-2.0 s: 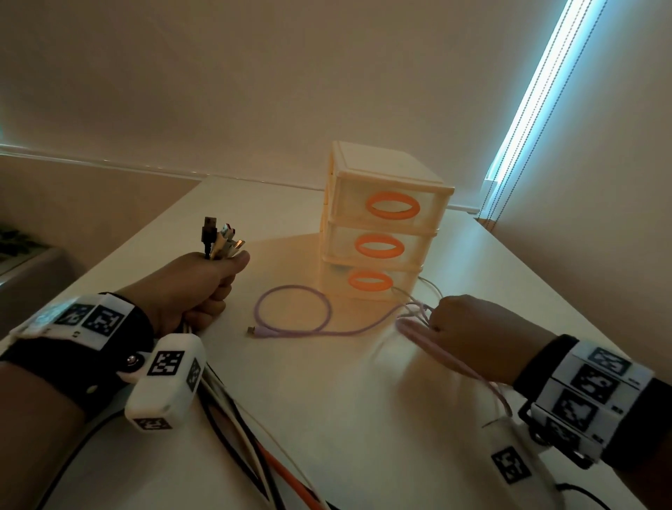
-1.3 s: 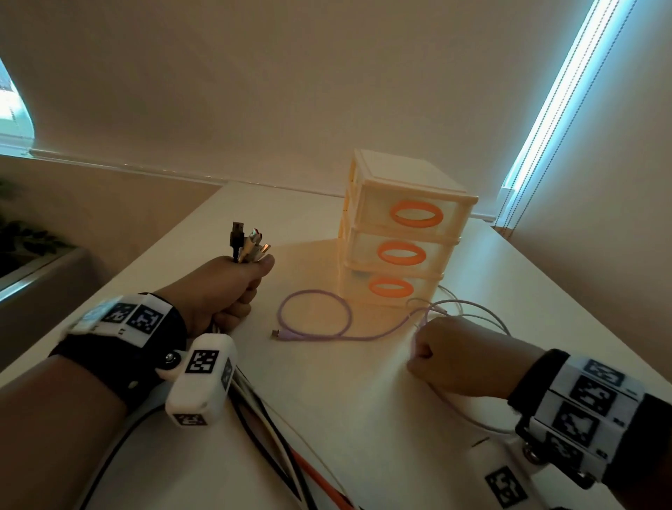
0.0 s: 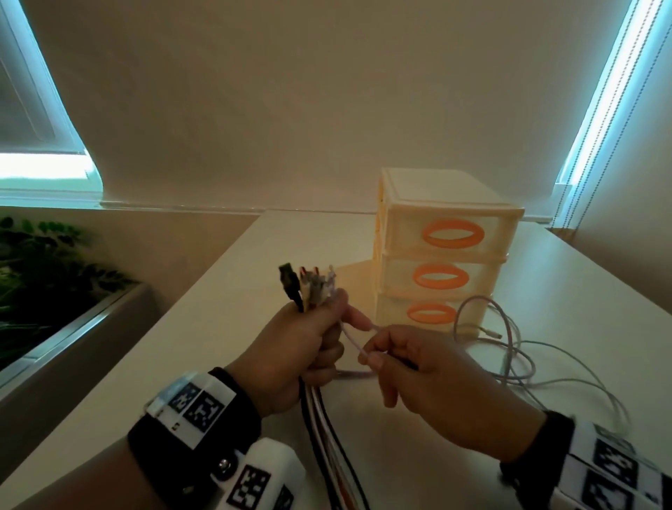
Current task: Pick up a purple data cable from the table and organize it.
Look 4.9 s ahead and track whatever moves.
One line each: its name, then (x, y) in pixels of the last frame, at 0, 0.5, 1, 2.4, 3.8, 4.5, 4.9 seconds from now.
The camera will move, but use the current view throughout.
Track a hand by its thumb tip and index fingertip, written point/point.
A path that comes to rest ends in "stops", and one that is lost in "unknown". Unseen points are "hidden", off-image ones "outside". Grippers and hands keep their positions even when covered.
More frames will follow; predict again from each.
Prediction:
bundle of multicolored cables: (314, 410) (299, 386) (290, 361) (311, 384) (320, 394) (327, 404) (360, 418)
purple data cable: (357, 346) (355, 375) (357, 347) (365, 357) (372, 356) (375, 355) (395, 370)
left hand: (343, 292)/(362, 328) (288, 263)/(313, 293) (262, 241)/(270, 278) (299, 260)/(300, 296) (330, 264)/(319, 300) (348, 266)/(333, 306) (396, 311)/(377, 352)
right hand: (368, 352)/(366, 369) (386, 386)/(379, 398) (414, 364)/(418, 383) (402, 368)/(403, 386) (421, 353)/(421, 374) (433, 347)/(445, 360) (433, 302)/(435, 318)

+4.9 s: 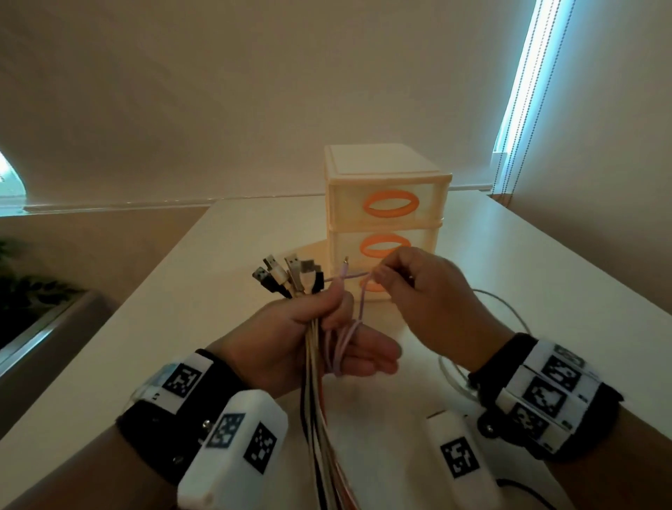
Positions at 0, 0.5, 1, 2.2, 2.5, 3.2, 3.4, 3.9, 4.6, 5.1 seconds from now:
bundle of multicolored cables: (314, 384) (300, 357) (288, 361) (286, 358) (278, 358) (320, 365) (296, 350) (282, 369) (309, 390) (298, 360)
purple data cable: (344, 336) (324, 305) (318, 310) (313, 305) (310, 303) (336, 311) (304, 296) (326, 304) (344, 341) (310, 314)
left hand: (341, 281)/(325, 321) (273, 238)/(274, 275) (277, 237)/(270, 274) (267, 238)/(259, 275) (270, 234)/(259, 272) (317, 252)/(313, 298) (266, 242)/(276, 278) (299, 240)/(276, 280) (346, 285)/(325, 323) (282, 235)/(275, 279)
right hand: (375, 269)/(379, 284) (354, 316)/(356, 332) (368, 322)/(369, 338) (349, 306)/(357, 326) (372, 302)/(377, 319) (353, 292)/(344, 296) (341, 322)/(335, 338) (371, 303)/(377, 317) (372, 263)/(383, 276) (341, 324)/(339, 334)

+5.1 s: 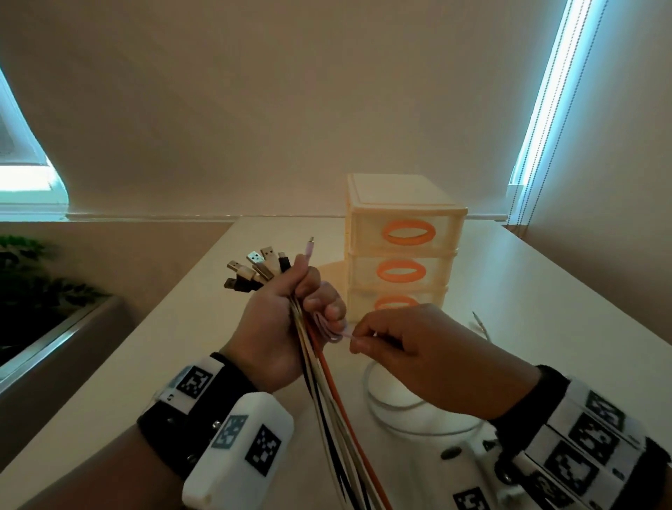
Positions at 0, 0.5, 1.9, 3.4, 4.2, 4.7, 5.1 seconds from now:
bundle of multicolored cables: (316, 373) hidden hidden hidden hidden hidden (320, 415)
purple data cable: (330, 331) hidden hidden hidden hidden hidden (332, 426)

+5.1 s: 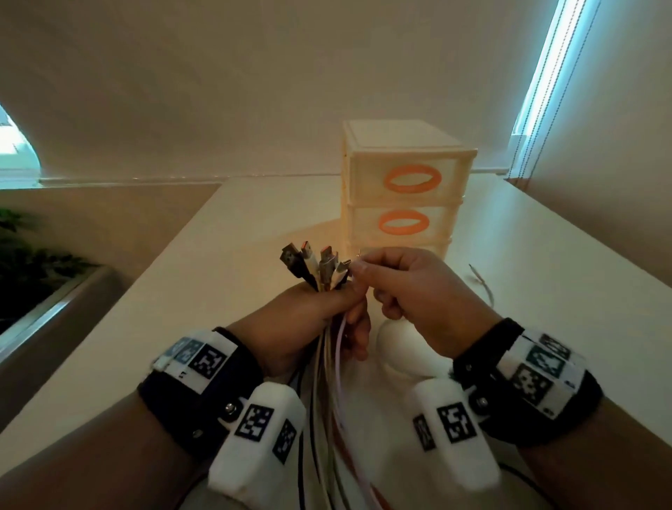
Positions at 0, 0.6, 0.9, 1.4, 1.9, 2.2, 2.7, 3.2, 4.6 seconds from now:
bundle of multicolored cables: (326, 368) (323, 369) (321, 342) (289, 300) hidden hidden hidden hidden (300, 339)
purple data cable: (338, 379) (337, 380) (335, 352) hidden hidden hidden hidden hidden hidden
left hand: (364, 277)/(350, 322) (351, 269)/(331, 313) (311, 219)/(332, 275) (274, 193)/(265, 238) unknown
right hand: (354, 265)/(351, 278) (343, 260)/(326, 258) (305, 291)/(295, 310) (289, 300)/(292, 339) unknown

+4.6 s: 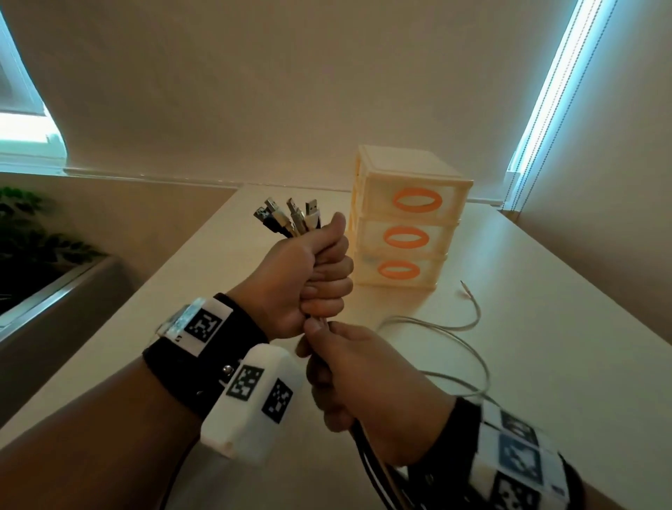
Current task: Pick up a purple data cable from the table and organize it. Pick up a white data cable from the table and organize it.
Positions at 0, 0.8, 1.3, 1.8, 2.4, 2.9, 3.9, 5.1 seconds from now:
bundle of multicolored cables: (317, 321) hidden hidden hidden hidden hidden (327, 344) (324, 305)
white data cable: (462, 352) (462, 352) (462, 352) (462, 352) (462, 352) (460, 332) (458, 304) (345, 276)

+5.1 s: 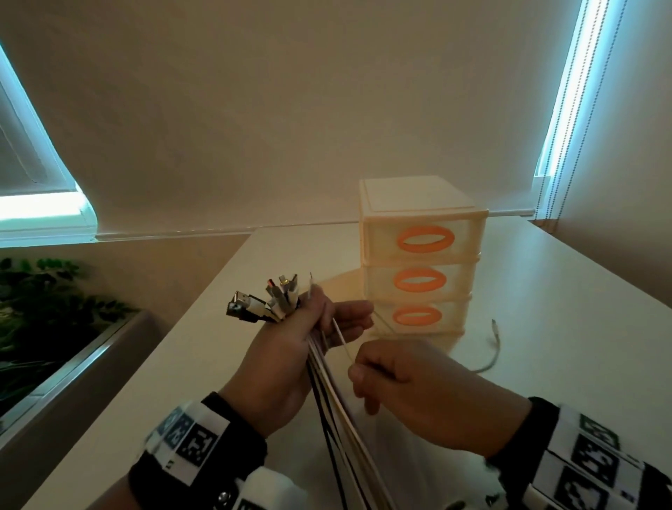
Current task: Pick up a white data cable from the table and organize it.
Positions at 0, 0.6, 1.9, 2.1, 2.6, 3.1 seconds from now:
bundle of multicolored cables: (322, 384) (306, 370) (315, 386) (304, 381) (322, 387) (295, 397)
purple data cable: (336, 394) (333, 400) (339, 408) (332, 405) (336, 392) (315, 421)
white data cable: (344, 345) (342, 363) (347, 358) (339, 361) (334, 323) (337, 351)
left hand: (317, 285)/(327, 327) (283, 268)/(287, 298) (297, 274)/(291, 309) (283, 267)/(277, 298) (308, 274)/(310, 321) (300, 272)/(284, 309)
right hand: (351, 363)/(358, 391) (350, 391)/(363, 412) (365, 364)/(389, 386) (376, 381)/(394, 409) (354, 333)/(339, 347) (363, 348)/(369, 372)

